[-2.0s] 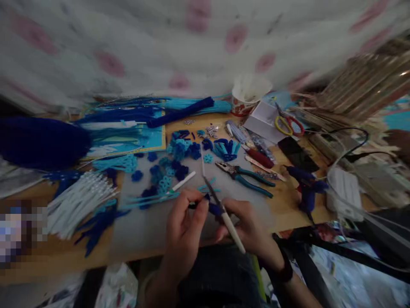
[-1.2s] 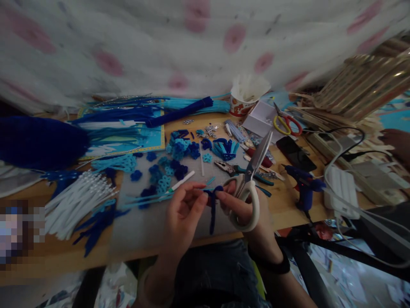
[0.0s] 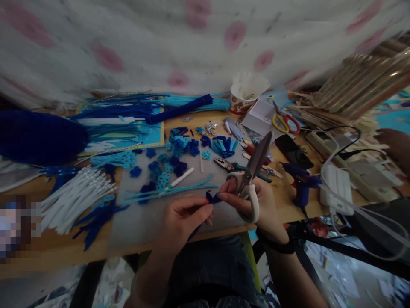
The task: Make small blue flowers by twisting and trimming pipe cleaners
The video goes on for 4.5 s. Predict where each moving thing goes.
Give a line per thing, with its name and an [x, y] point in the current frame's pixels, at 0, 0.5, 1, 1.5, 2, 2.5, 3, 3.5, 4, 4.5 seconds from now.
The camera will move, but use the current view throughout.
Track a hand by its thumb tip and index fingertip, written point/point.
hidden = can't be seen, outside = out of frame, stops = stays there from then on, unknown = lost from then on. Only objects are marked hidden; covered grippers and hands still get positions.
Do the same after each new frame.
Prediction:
white-handled scissors: [247, 181] [237, 179] [234, 183] [247, 206] [232, 216] [239, 220] [243, 224] [243, 218] [241, 216] [233, 208]
dark blue pipe cleaner flower with stem: [213, 198] [207, 194] [204, 192] [203, 198] [210, 202] [203, 196] [204, 202] [203, 197] [201, 195] [203, 181]
left hand: [213, 206]/[215, 210] [210, 195]/[208, 198] [203, 192]/[202, 201] [204, 195]/[205, 200] [207, 201]/[211, 204] [202, 200]/[197, 201] [202, 208]/[196, 204] [201, 202]/[195, 197] [201, 200]/[193, 196] [208, 179]/[201, 181]
right hand: [215, 197]/[230, 195] [212, 192]/[223, 191] [207, 200]/[219, 199] [250, 218]/[235, 223] [233, 235]/[225, 231] [245, 244]/[245, 242] [236, 251]/[259, 244] [237, 241]/[257, 239] [233, 240]/[255, 236] [228, 228]/[228, 221]

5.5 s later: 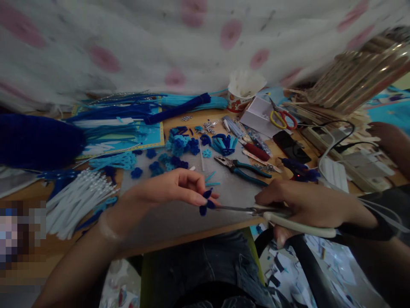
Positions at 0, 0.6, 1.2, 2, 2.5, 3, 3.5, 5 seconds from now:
white-handled scissors: [261, 211] [263, 210] [264, 207] [268, 210] [266, 198] [251, 194] [258, 202] hidden
dark blue pipe cleaner flower with stem: [207, 202] [212, 201] [214, 197] [217, 202] [212, 182] [213, 175] [214, 182] [204, 169]
left hand: [211, 204]/[200, 199] [217, 205]/[205, 197] [218, 200]/[208, 194] [220, 205]/[212, 198] [216, 181]/[205, 179] [216, 177]/[205, 178] [216, 186]/[202, 182] [209, 167]/[204, 172]
right hand: [268, 248]/[282, 221] [271, 242]/[286, 220] [272, 241]/[285, 215] [273, 238]/[292, 225] [263, 226]/[273, 211] [265, 217]/[263, 214] [274, 229]/[277, 223] unknown

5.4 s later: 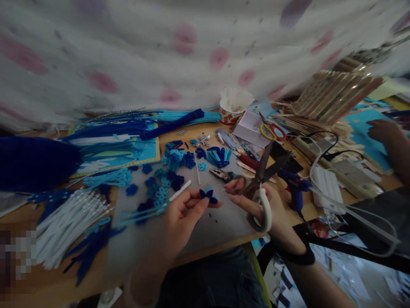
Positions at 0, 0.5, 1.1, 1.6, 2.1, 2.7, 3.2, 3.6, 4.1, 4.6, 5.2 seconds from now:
white-handled scissors: [258, 186] [249, 194] [259, 236] [265, 238] [266, 236] [247, 192] [239, 229] [237, 226] [238, 225] [240, 228] [241, 228]
dark blue pipe cleaner flower with stem: [208, 196] [213, 206] [212, 221] [214, 226] [214, 225] [207, 199] [199, 197] [198, 198] [198, 198] [200, 201] [202, 201]
left hand: [210, 198]/[209, 200] [213, 205]/[210, 209] [215, 222]/[205, 221] [218, 225]/[204, 222] [219, 224]/[205, 220] [207, 199]/[205, 209] [198, 197]/[200, 201] [199, 199]/[200, 202] [198, 199]/[198, 201] [198, 203]/[198, 200] [201, 201]/[202, 201]
right hand: [228, 199]/[234, 196] [247, 210]/[236, 213] [272, 274]/[279, 259] [275, 278]/[288, 257] [277, 277]/[290, 255] [217, 205]/[224, 202] [229, 248]/[243, 246] [225, 242]/[245, 240] [226, 241]/[246, 242] [227, 244]/[249, 244] [227, 243]/[246, 240]

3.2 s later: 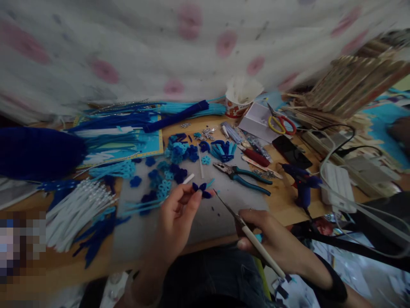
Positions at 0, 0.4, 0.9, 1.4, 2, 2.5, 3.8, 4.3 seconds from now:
right hand: [232, 241]/[246, 240] [227, 235]/[248, 234] [228, 234]/[249, 236] [229, 238]/[252, 238] [230, 236]/[249, 234] [233, 239]/[254, 242] [234, 233]/[253, 233] [238, 240]/[263, 238]

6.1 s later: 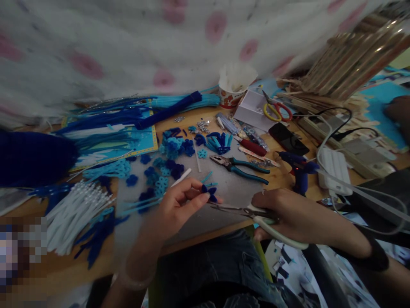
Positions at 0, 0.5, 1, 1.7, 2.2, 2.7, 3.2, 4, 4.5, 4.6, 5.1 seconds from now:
white-handled scissors: [251, 212] [250, 209] [248, 210] [246, 190] [230, 199] [254, 182] [234, 196] [224, 204] stops
dark blue pipe cleaner flower with stem: [210, 193] [209, 192] [208, 189] [193, 175] [196, 178] [195, 181] [203, 188] [211, 191] stops
left hand: [211, 192]/[207, 197] [210, 193]/[208, 196] [210, 191]/[205, 193] [196, 177]/[192, 177] [201, 179]/[198, 175] [202, 183]/[192, 178] [212, 190]/[208, 190] [213, 191]/[211, 189] stops
right hand: [246, 236]/[266, 226] [246, 230]/[266, 227] [245, 227]/[264, 221] [231, 197]/[250, 205] [218, 206]/[225, 207] [246, 190]/[231, 197] [229, 207]/[228, 214] [213, 212]/[220, 213] [221, 214]/[227, 213] [220, 215]/[226, 212] [216, 208]/[228, 217]

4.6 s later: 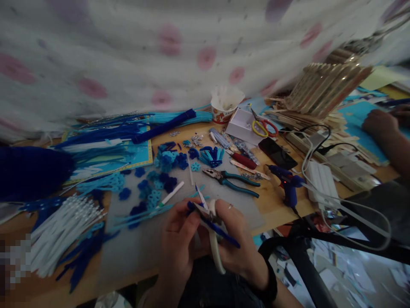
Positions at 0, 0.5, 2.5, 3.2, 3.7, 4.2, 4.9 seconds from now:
white-handled scissors: [209, 217] [209, 218] [204, 223] [232, 198] [221, 195] [230, 204] [224, 207]
dark blue pipe cleaner flower with stem: [194, 208] [195, 207] [189, 218] [180, 192] [187, 196] [194, 194] [203, 201]
left hand: [197, 210]/[195, 204] [199, 209]/[195, 204] [199, 209]/[201, 208] [183, 192]/[178, 188] [189, 196]/[181, 191] [195, 195]/[191, 193] [204, 205]/[201, 207]
right hand: [208, 230]/[212, 227] [203, 223]/[214, 232] [200, 224]/[209, 237] [232, 205]/[235, 208] [222, 203]/[224, 201] [231, 202]/[229, 202] [210, 203]/[206, 206]

